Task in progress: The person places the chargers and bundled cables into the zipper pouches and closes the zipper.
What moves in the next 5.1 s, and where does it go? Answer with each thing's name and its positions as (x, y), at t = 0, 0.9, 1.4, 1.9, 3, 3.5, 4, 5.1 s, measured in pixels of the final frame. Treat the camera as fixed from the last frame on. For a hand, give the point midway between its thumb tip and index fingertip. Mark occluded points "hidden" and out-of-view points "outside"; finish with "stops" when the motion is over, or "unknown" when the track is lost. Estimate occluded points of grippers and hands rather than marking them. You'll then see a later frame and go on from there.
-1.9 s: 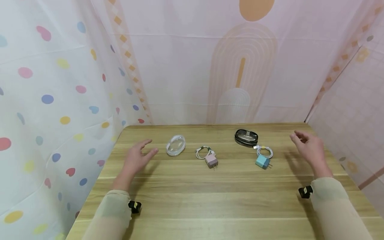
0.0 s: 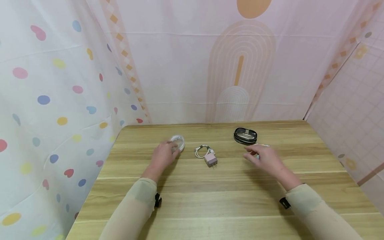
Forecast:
white clear zipper pouch: (177, 143) (180, 149) (183, 151) (183, 151) (182, 152) (181, 154) (182, 157) (183, 159)
white coiled cable with dark green ties: (202, 151) (202, 151) (202, 151) (202, 152) (198, 156) (191, 159) (186, 161) (186, 165)
pink charger plug: (211, 159) (211, 159) (211, 157) (212, 152) hidden hidden (217, 153) (217, 153)
right hand: (235, 151) (191, 173) (186, 167) (196, 159) (197, 154) (188, 155) (184, 157) (185, 170)

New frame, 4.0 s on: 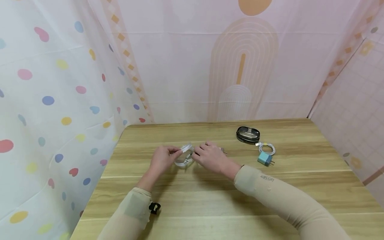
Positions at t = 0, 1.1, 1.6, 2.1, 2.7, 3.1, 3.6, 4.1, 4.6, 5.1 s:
right hand: (186, 156) (187, 169) (183, 161) (181, 167) (179, 167) (179, 165) (179, 166) (181, 168) (181, 167) (208, 157)

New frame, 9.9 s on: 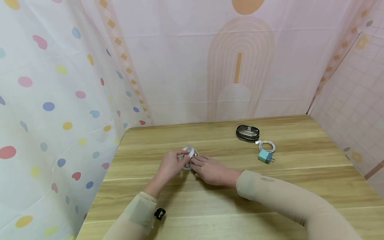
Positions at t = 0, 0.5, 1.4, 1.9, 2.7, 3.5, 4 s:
left hand: (182, 154) (186, 158) (185, 163) (185, 161) (187, 163) stops
right hand: (184, 169) (198, 164) (203, 163) (188, 155) (191, 158) (191, 161) (193, 165)

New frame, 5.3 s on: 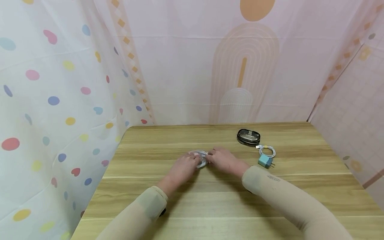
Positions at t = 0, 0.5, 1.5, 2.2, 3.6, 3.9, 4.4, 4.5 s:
white clear zipper pouch: (200, 159) (205, 160) (207, 159) stops
left hand: (189, 162) (195, 163) (195, 159) (196, 158) (200, 161) (199, 161) (196, 160) (195, 159)
right hand: (200, 161) (204, 167) (206, 163) (206, 164) (210, 164) (210, 163) (208, 154) (208, 154)

